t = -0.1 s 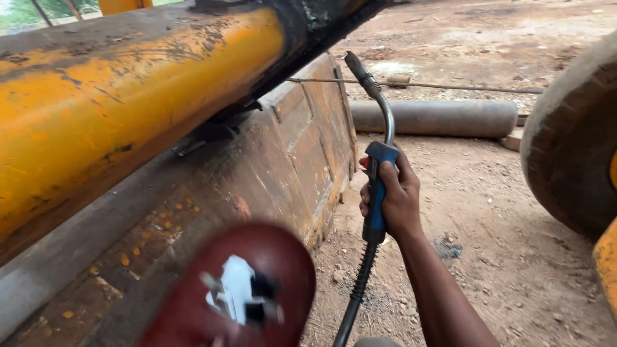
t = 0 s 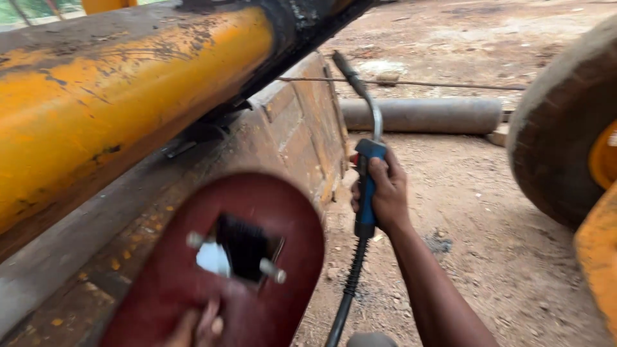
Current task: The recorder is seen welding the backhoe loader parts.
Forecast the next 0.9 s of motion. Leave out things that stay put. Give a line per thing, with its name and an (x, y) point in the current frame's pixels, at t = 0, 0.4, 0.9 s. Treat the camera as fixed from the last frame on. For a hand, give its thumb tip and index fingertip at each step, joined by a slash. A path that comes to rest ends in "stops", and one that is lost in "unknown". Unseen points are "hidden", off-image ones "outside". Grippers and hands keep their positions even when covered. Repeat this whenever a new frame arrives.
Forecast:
blue-handled MIG welding torch: (368, 172) (375, 185) (356, 186)
maroon handheld welding shield: (227, 273) (266, 188) (261, 240)
left hand: (217, 312)/(205, 301) (256, 236)/(246, 238) (260, 273)/(254, 270)
right hand: (373, 159)/(373, 138) (375, 153)/(377, 130) (365, 175)/(360, 152)

